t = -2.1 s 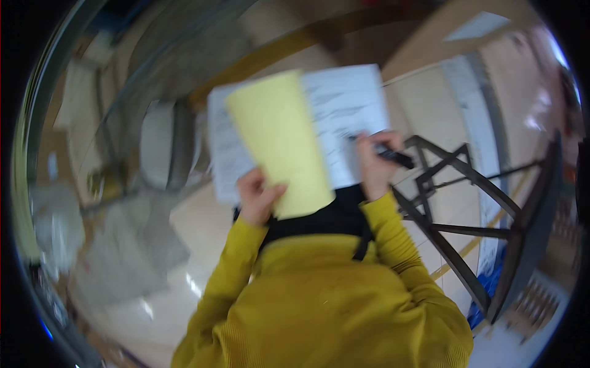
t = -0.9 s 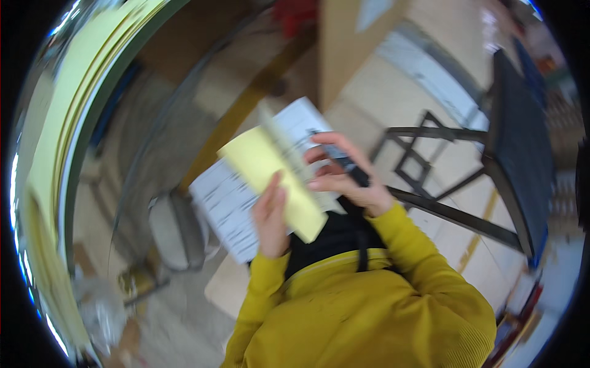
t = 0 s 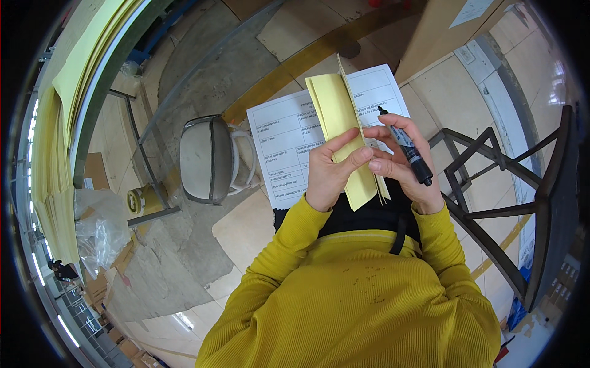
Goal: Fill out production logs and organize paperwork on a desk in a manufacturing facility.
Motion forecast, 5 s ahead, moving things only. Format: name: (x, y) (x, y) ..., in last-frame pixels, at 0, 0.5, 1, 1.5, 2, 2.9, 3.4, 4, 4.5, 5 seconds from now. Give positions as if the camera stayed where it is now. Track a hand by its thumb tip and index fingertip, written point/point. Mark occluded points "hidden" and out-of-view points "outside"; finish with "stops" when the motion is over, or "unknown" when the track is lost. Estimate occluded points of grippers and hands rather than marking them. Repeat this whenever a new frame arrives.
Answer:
black marker: (407, 149) (412, 147) (424, 148) (395, 159) (402, 154) (415, 149) (394, 156) (392, 152) (399, 155) (393, 158)
stack of white printed forms: (295, 145) (295, 145) (294, 141) (351, 127) stops
bunch of yellow-backed sheets: (347, 138) (346, 137) (342, 137) (340, 137) (340, 138) (326, 142) (313, 147) stops
left hand: (368, 150)/(358, 131) (372, 150)/(360, 132) (350, 148)/(356, 136) (357, 146)/(358, 138) (357, 153)/(356, 139) (331, 158)/(333, 155) (312, 168)/(316, 154) (312, 171)/(314, 155) stops
right hand: (374, 166)/(382, 120) (381, 160)/(386, 119) (395, 146)/(406, 113) (358, 171)/(372, 139) (369, 167)/(377, 134) (393, 138)/(404, 131) (372, 143)/(387, 145) (371, 141)/(387, 137) (379, 141)/(392, 144) (370, 146)/(385, 147)

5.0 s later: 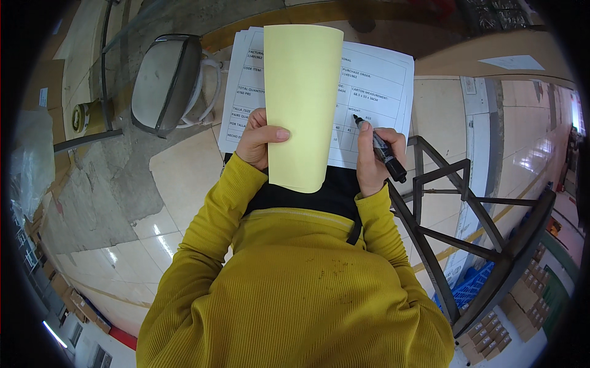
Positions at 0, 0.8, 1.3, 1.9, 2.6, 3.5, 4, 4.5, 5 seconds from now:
black marker: (382, 150) (384, 147) (386, 150) (387, 150) (423, 156) (419, 154) (406, 145) (395, 144) (395, 144)
bunch of yellow-backed sheets: (301, 107) (301, 107) (300, 107) (299, 107) (308, 108) (316, 104) (292, 109) stops
right hand: (363, 128)/(377, 135) (366, 126)/(378, 133) (369, 126)/(380, 136) (372, 126)/(382, 136) (419, 133)/(429, 127) (399, 137)/(406, 119) (391, 119)/(401, 133) (378, 120)/(388, 132) (380, 120)/(390, 132)

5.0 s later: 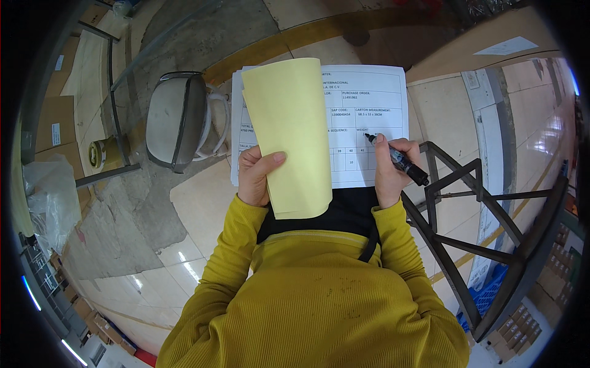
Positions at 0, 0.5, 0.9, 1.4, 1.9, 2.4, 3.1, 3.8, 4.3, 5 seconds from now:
black marker: (399, 160) (401, 162) (403, 160) (404, 160) (396, 159) (439, 140) (431, 163) (428, 174) (435, 165) (519, 153)
stack of white printed forms: (346, 124) (346, 124) (346, 124) (346, 124) (346, 124) (346, 124) (300, 128) (303, 113) (306, 101) (321, 130)
bunch of yellow-backed sheets: (290, 138) (291, 137) (288, 137) (287, 135) (298, 134) (314, 136) (357, 133) (363, 129) (354, 119) hidden
left hand: (281, 155)/(286, 144) (280, 155)/(285, 145) (279, 154)/(282, 147) (277, 154)/(283, 144) (296, 155)/(279, 121) (319, 161)/(326, 143) (382, 156)/(366, 135) (389, 176)/(368, 131) (361, 140)/(355, 137) unknown
right hand: (381, 139)/(392, 148) (382, 140)/(394, 150) (384, 139)/(395, 149) (386, 137)/(396, 147) (382, 136)/(391, 138) (429, 124)/(438, 114) (405, 164)/(422, 134) (402, 168)/(414, 138) (408, 158)/(422, 133) (521, 125)/(522, 107)

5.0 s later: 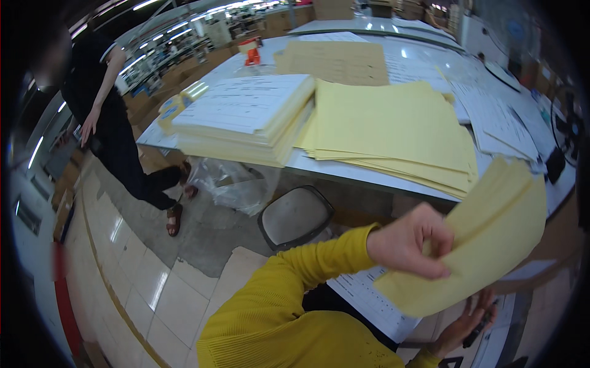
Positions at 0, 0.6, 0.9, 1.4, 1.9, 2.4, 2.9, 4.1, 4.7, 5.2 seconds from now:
black marker: (479, 327) (488, 317) (475, 254) (469, 173) (478, 177) (471, 188) (496, 305) (409, 320) stops
bunch of yellow-backed sheets: (479, 239) (391, 121) (391, 123) (392, 124) (405, 126) (407, 132) hidden hidden hidden hidden
loose pile of yellow sheets: (387, 133) (387, 133) (387, 133) (391, 143) (393, 143) (398, 148) (421, 160) hidden hidden hidden
left hand: (444, 270)/(431, 258) (341, 113)/(336, 92) (336, 118)/(331, 94) (360, 167)/(357, 111) (415, 87)/(392, 80) (421, 89)/(397, 87) unknown
right hand: (483, 310)/(492, 303) (490, 297)/(505, 288) (461, 235)/(482, 219) (445, 192)/(458, 154) (451, 188)/(467, 158) (450, 192)/(460, 166) (496, 287)/(498, 279) (407, 304)/(411, 312) stops

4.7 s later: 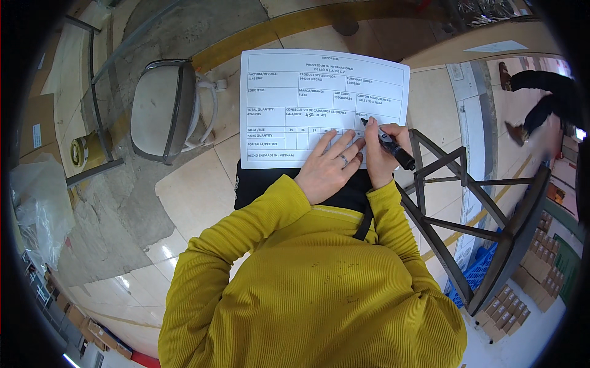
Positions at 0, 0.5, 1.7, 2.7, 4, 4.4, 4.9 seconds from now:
black marker: (390, 144) (393, 146) (397, 146) (420, 155) (434, 149) (431, 154) (432, 154)
left hand: (350, 167)/(355, 159) (349, 168)/(355, 158) (351, 169)/(356, 157) (387, 132)/(369, 103) (375, 152)/(369, 110) (396, 169)/(374, 101) (383, 160)/(372, 100)
right hand: (370, 124)/(383, 133) (373, 124)/(384, 132) (380, 123)/(390, 134) (389, 144)/(409, 121) (408, 136)/(421, 122) (395, 141)/(418, 122) (399, 140)/(418, 124)

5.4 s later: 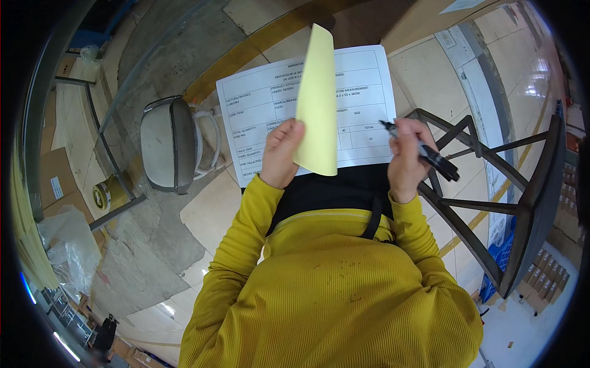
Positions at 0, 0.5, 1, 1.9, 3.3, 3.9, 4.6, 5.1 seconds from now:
black marker: (424, 151) (387, 139) (378, 139) (381, 139) (389, 137) (423, 129) (420, 127) (396, 137)
stack of white printed forms: (309, 115) (309, 115) (309, 115) (309, 115) (309, 115) (302, 120) (306, 116) (296, 118)
single yellow-backed form: (318, 103) (298, 103) (300, 102) hidden (310, 103) (322, 115) (331, 111) (326, 111)
left hand: (299, 122)/(315, 122) (268, 118)/(291, 107) (269, 120)/(291, 109) unknown
right hand: (402, 127)/(401, 124) (360, 121)/(376, 126) (353, 122)/(368, 126) (356, 121)/(371, 126) (366, 119)/(381, 124) (407, 106)/(411, 97) (404, 108)/(407, 100) (365, 129)/(368, 107)

